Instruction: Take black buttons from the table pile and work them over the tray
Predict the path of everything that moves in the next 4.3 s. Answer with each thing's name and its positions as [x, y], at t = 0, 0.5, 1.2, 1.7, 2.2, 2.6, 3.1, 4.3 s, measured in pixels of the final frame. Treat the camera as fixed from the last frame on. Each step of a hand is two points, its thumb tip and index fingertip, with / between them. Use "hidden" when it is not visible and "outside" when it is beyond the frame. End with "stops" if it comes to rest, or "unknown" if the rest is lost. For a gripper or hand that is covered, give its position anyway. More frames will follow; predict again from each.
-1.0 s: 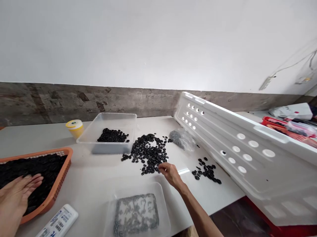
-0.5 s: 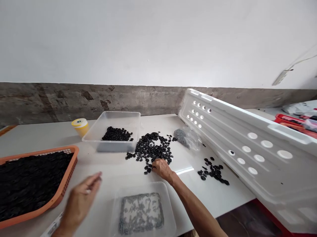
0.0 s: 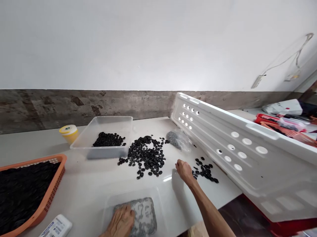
small black button piece: hidden hidden hidden [159, 178] [142, 207] [136, 212] hidden [133, 219]
left hand: [126, 221]/[135, 219] [125, 215]/[132, 216] [124, 212]/[132, 214] [132, 209]/[133, 213] [136, 204]/[137, 215] [138, 208]/[136, 223] [132, 206]/[133, 217] unknown
right hand: [173, 164]/[175, 163] [155, 175]/[156, 174] [149, 171]/[150, 172] [158, 175]/[157, 177] [144, 204]/[142, 209] [139, 212]/[133, 215] [140, 213]/[138, 219] [135, 219]/[137, 228]

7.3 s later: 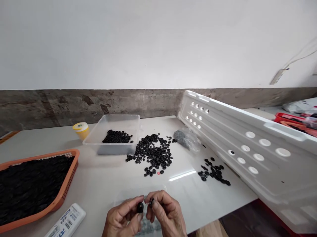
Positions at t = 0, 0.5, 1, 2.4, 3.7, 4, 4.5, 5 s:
small black button piece: [152, 201] [150, 202] [147, 204] [137, 210] [135, 214] [136, 215] [137, 213] [137, 216]
round black button: [140, 207] [141, 207] [137, 207] [128, 212] [132, 215] [133, 216] [134, 215] [134, 217]
left hand: [145, 212]/[143, 198] [141, 206]/[142, 201] [139, 207]/[136, 196] [131, 215]/[131, 203] [133, 222]/[133, 205] [134, 221]/[135, 206] [135, 220]/[136, 205] [132, 219]/[136, 205]
right hand: [153, 201]/[149, 207] [152, 200]/[146, 205] [149, 202]/[144, 209] [138, 206]/[137, 216] [137, 209]/[140, 222] [137, 211]/[139, 223] [140, 212]/[141, 222] [138, 214]/[141, 227]

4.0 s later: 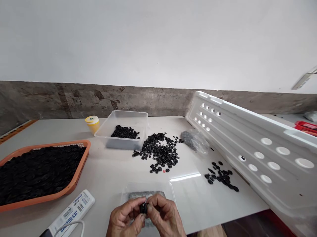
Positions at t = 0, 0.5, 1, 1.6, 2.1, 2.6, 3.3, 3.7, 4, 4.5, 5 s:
round black button: [143, 208] [144, 206] [145, 209] [145, 208] [145, 212] [146, 207] [148, 209] [149, 212] [149, 210] [148, 213] [153, 226]
left hand: [145, 213]/[145, 199] [146, 211]/[146, 198] [143, 210]/[147, 198] [145, 203]/[149, 205] [144, 208]/[150, 210] [146, 203]/[152, 210] [147, 204]/[152, 214] [148, 206]/[153, 218] [148, 202]/[154, 216] [148, 206]/[151, 214] [154, 218]/outside
right hand: [148, 203]/[148, 215] [150, 205]/[150, 215] [148, 207]/[150, 220] [148, 205]/[148, 218] [149, 210]/[150, 220] [149, 201]/[153, 218] [151, 204]/[156, 219] [153, 208]/[155, 220] [153, 205]/[154, 219] [161, 208]/[151, 197] [162, 234]/[149, 212]

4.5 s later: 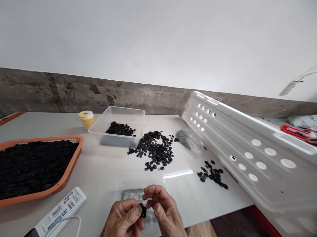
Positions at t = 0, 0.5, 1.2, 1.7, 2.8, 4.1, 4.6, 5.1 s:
round black button: [143, 211] [148, 224] [145, 223] [141, 220] [111, 180] hidden hidden hidden
left hand: [143, 204]/[146, 212] [149, 215]/outside [148, 216]/outside [145, 213]/outside [110, 172]/[112, 175] unknown
right hand: [156, 206]/[146, 195] [157, 232]/[144, 210] [151, 227]/[142, 214] [147, 223]/[139, 212] unknown

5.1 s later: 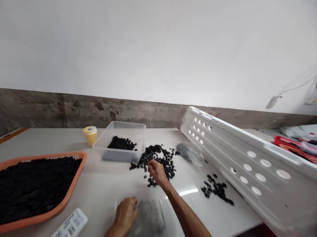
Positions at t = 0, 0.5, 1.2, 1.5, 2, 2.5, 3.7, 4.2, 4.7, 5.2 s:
small black button piece: [149, 164] [159, 222] [151, 217] outside outside outside [144, 233] [149, 220] [152, 215] [162, 207]
left hand: [142, 202]/[141, 201] [144, 216]/[143, 214] [132, 209]/[134, 211] [130, 231]/outside outside outside [144, 230]/[145, 235] [142, 220]/[146, 222] [153, 213]/[152, 218] [152, 200]/[152, 205]
right hand: [146, 166]/[146, 166] [160, 227]/[158, 225] [155, 223]/[150, 221] [145, 222]/[145, 214] outside outside [146, 230]/outside [151, 219]/[149, 227] [154, 213]/[153, 223] [163, 203]/[162, 213]

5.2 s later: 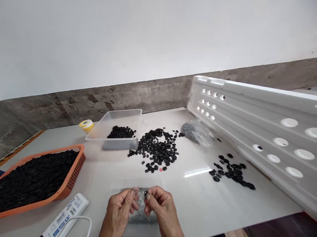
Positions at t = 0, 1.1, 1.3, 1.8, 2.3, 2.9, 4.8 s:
small black button piece: [146, 194] [164, 213] [159, 208] [120, 185] [116, 204] [140, 211] [133, 206]
round black button: hidden hidden hidden [116, 193] [112, 208] [134, 213] [125, 208]
left hand: [134, 188]/[140, 191] [152, 166]/[151, 163] [150, 159]/[150, 159] [116, 197]/[121, 180] [113, 206]/[115, 204] [134, 213]/[137, 204] [125, 213]/[128, 200]
right hand: [145, 191]/[147, 200] [165, 212]/[165, 216] [159, 203]/[160, 211] [120, 183]/[120, 188] [116, 201]/[116, 205] [141, 209]/[141, 215] [132, 202]/[135, 215]

